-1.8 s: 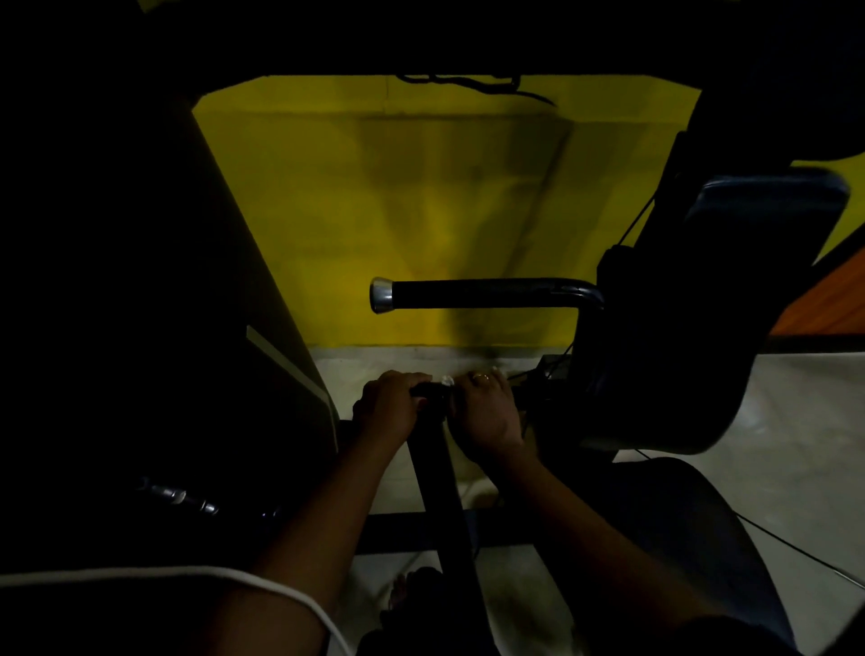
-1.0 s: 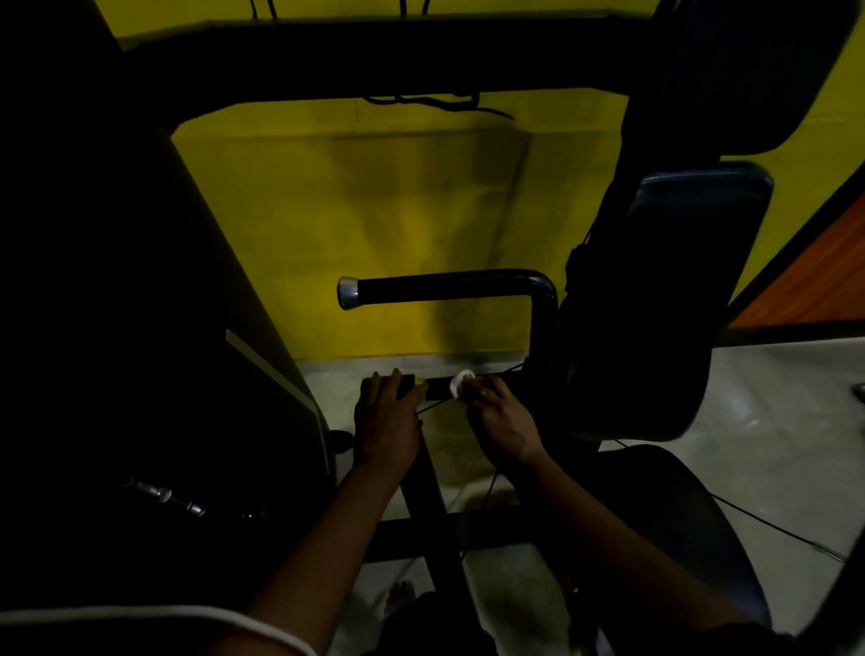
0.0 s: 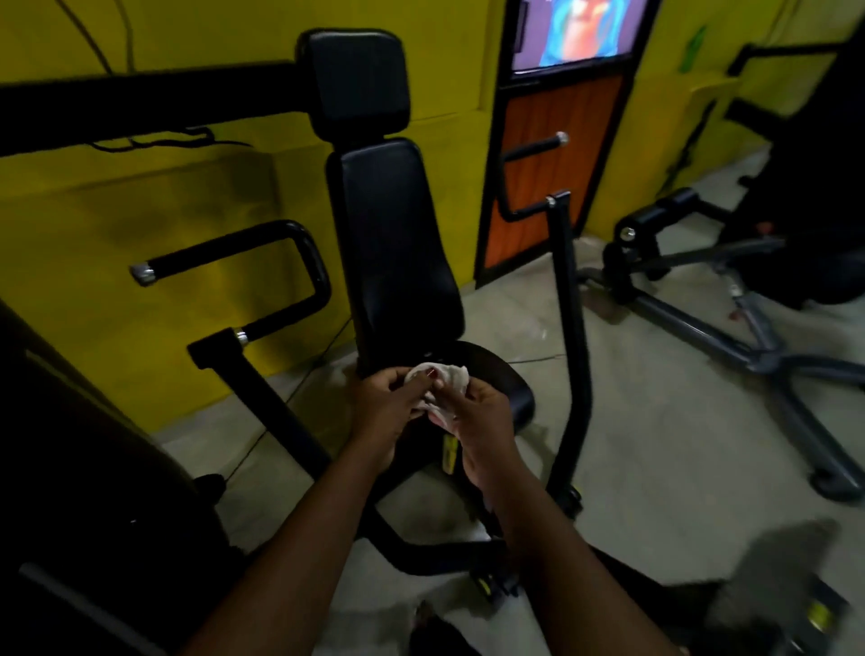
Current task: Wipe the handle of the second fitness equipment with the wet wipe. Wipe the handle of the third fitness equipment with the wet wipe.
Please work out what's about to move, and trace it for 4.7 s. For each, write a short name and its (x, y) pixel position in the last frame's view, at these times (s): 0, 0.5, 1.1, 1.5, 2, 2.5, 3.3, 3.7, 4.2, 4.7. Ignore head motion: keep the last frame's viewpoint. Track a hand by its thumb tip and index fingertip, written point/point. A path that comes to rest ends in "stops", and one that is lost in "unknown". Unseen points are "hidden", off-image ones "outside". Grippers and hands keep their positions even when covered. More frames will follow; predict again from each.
white wet wipe: (438, 387) (763, 520) outside outside outside outside (685, 166) (618, 158) (565, 171) (554, 197)
left hand: (436, 377)/(436, 381) (732, 512)/(747, 486) outside outside outside outside (686, 171)/(677, 162) (615, 160)/(611, 161) (564, 182)/(554, 183) (540, 203)/(525, 201)
right hand: (442, 383)/(434, 383) (771, 517)/(761, 505) outside outside outside outside (695, 168)/(684, 161) (620, 159)/(625, 157) (564, 166)/(561, 157) (561, 195)/(549, 193)

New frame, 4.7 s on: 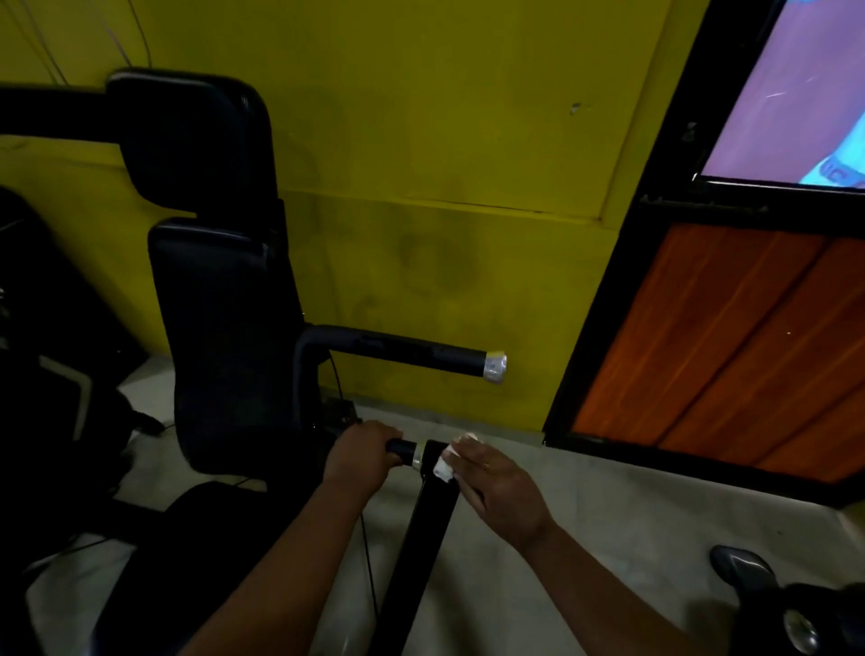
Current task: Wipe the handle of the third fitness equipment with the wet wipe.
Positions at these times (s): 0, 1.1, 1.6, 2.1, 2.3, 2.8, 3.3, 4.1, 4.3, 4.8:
white wet wipe: (447, 464) (490, 445) (461, 445) (433, 446) (412, 438) (400, 426) (397, 436) (418, 447) (413, 448) (417, 468)
left hand: (404, 453)/(401, 428) (395, 459)/(400, 434) (397, 455)/(397, 435) (396, 455)/(395, 434) (372, 463)/(387, 435) (334, 438)/(364, 424) (333, 438)/(357, 431) (337, 432)/(359, 420) stops
right hand: (460, 472)/(451, 450) (487, 444)/(483, 454) (452, 434)/(447, 454) (419, 465)/(424, 454) (395, 463)/(395, 453) (389, 456)/(385, 437) (411, 446)/(406, 437) (420, 481)/(415, 458) (414, 468)/(412, 453) (418, 447)/(423, 444)

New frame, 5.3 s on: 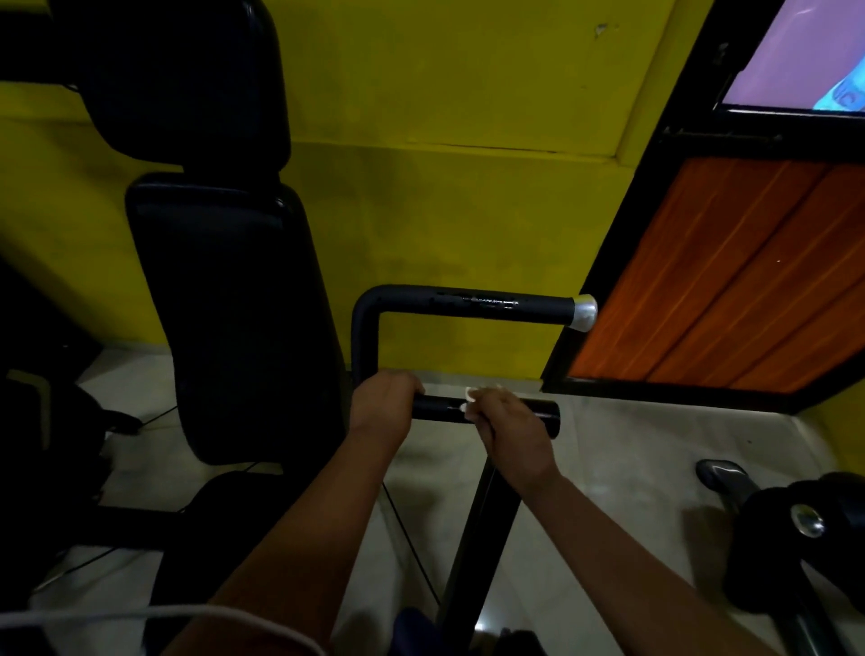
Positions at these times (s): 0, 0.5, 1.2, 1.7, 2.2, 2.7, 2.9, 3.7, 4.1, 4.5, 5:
white wet wipe: (469, 400) (432, 399) (403, 398) (435, 394) (414, 388) (389, 392) (416, 400) (390, 379) (397, 386) (455, 396) (424, 396)
left hand: (402, 398)/(421, 380) (409, 406)/(393, 374) (373, 396)/(356, 379) (367, 393)/(356, 381) (372, 400)/(354, 381) (376, 397)/(358, 384) (378, 390)/(363, 368) (364, 367)/(353, 352) stops
right hand: (465, 409)/(466, 398) (456, 418)/(436, 384) (437, 419)/(415, 404) (440, 386)/(440, 390) (425, 388)/(421, 382) (396, 406)/(394, 403) (435, 414)/(419, 400) (399, 385)/(401, 387) (399, 394)/(397, 397) (457, 405)/(455, 401) (421, 416)/(413, 410)

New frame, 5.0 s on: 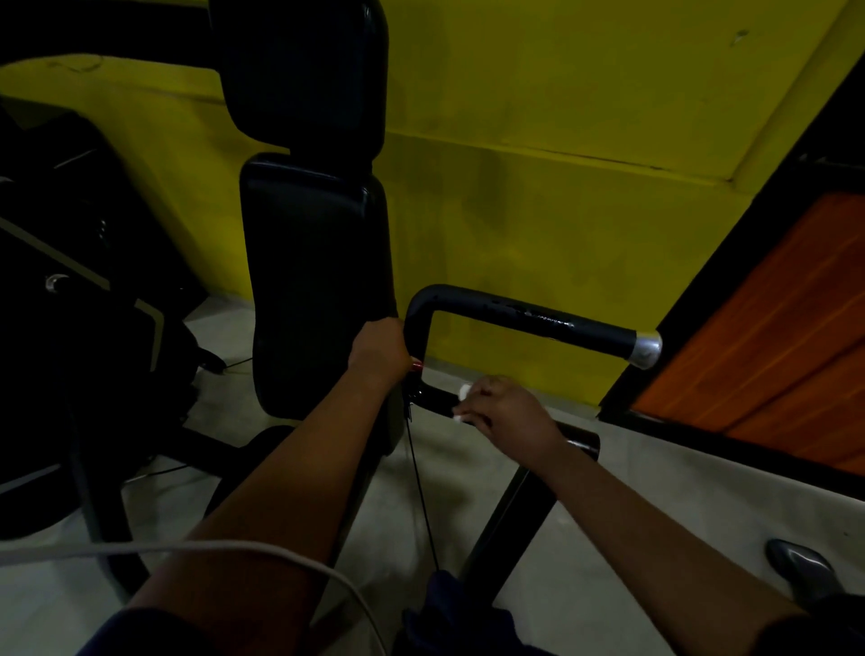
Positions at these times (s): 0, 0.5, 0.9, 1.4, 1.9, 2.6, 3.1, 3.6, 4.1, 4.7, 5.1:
white wet wipe: (464, 399) (424, 390) (407, 402) (429, 389) (406, 397) hidden hidden (407, 377) (432, 359) stops
left hand: (411, 358)/(402, 343) (415, 364)/(402, 347) (431, 344)/(419, 308) (427, 344)/(420, 311) (405, 324)/(408, 323) (356, 377)/(405, 389) (347, 366)/(404, 383) (361, 366)/(409, 388) (395, 381)/(406, 386) (418, 394)/(408, 384) (421, 383)/(415, 369)
right hand: (457, 417)/(450, 410) (427, 387)/(426, 389) (423, 379)/(418, 387) (435, 395)/(433, 391) (418, 406)/(412, 402) (394, 390)/(398, 386) (396, 402)/(399, 396) (417, 386)/(410, 370) (437, 364)/(438, 365) (433, 368)/(422, 371) (430, 362)/(426, 365)

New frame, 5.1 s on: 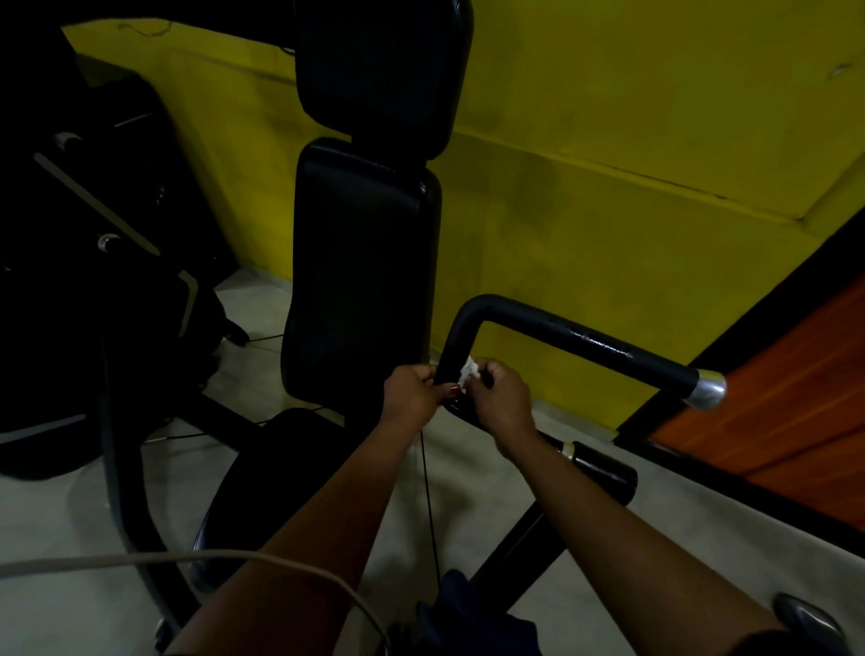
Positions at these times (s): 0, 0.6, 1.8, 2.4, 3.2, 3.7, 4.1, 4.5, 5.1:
white wet wipe: (469, 371) (472, 344) hidden hidden (455, 348) (466, 375) (473, 367) (483, 342) (465, 356)
left hand: (457, 390)/(451, 375) (454, 395)/(451, 384) (443, 397)/(432, 379) (438, 392)/(439, 386) (443, 385)/(448, 371) (435, 361)/(438, 363) (448, 343)/(459, 358) (448, 341)/(454, 336) (447, 344)/(455, 344)
right hand: (469, 370)/(463, 372) (476, 348)/(477, 352) (442, 379)/(436, 363) (421, 356)/(427, 354) (457, 373)/(454, 348) (465, 381)/(455, 374) (468, 359)/(462, 360) (482, 332)/(479, 340) (465, 360)/(464, 361)

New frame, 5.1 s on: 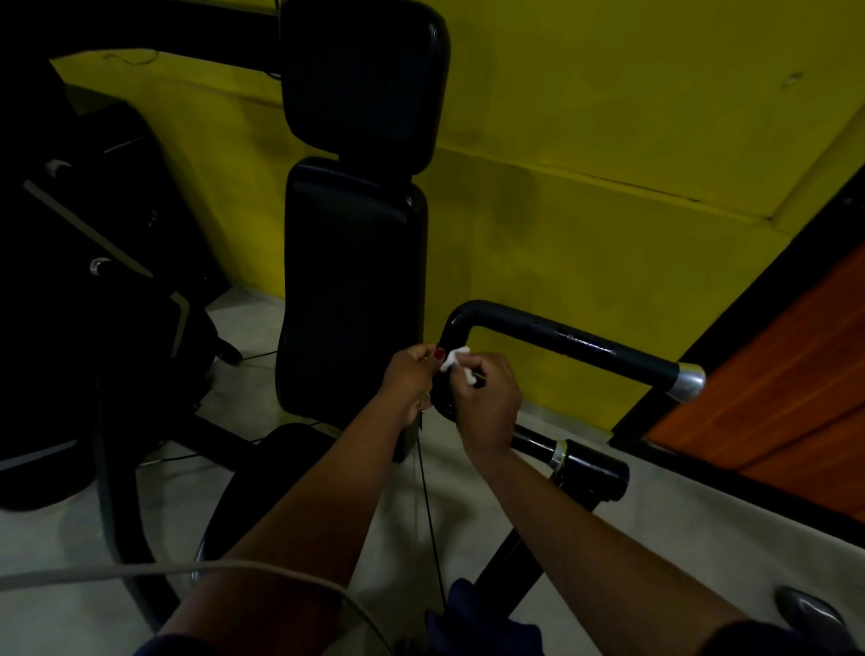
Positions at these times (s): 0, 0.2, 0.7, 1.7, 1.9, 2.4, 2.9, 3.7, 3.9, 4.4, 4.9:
white wet wipe: (457, 361) (458, 350) (442, 338) hidden hidden (470, 304) (472, 317) (476, 336) (472, 327) (456, 300) (487, 313)
left hand: (439, 350)/(446, 350) (441, 351)/(447, 350) (438, 357)/(444, 349) (452, 354)/(448, 346) (462, 364)/(453, 338) (450, 356)/(448, 348) (456, 361)/(455, 342) (455, 367)/(448, 353) (454, 365)/(447, 353) (459, 362)/(449, 337) (466, 338)/(471, 306)
right hand: (457, 364)/(456, 365) (464, 351)/(463, 348) (443, 363)/(447, 341) (468, 324)/(473, 330) (502, 304)/(494, 307) (476, 335)/(471, 316) (473, 330)/(474, 309) (470, 338)/(480, 337) (480, 334)/(495, 338) (486, 326)/(466, 307) (508, 339)/(489, 317)

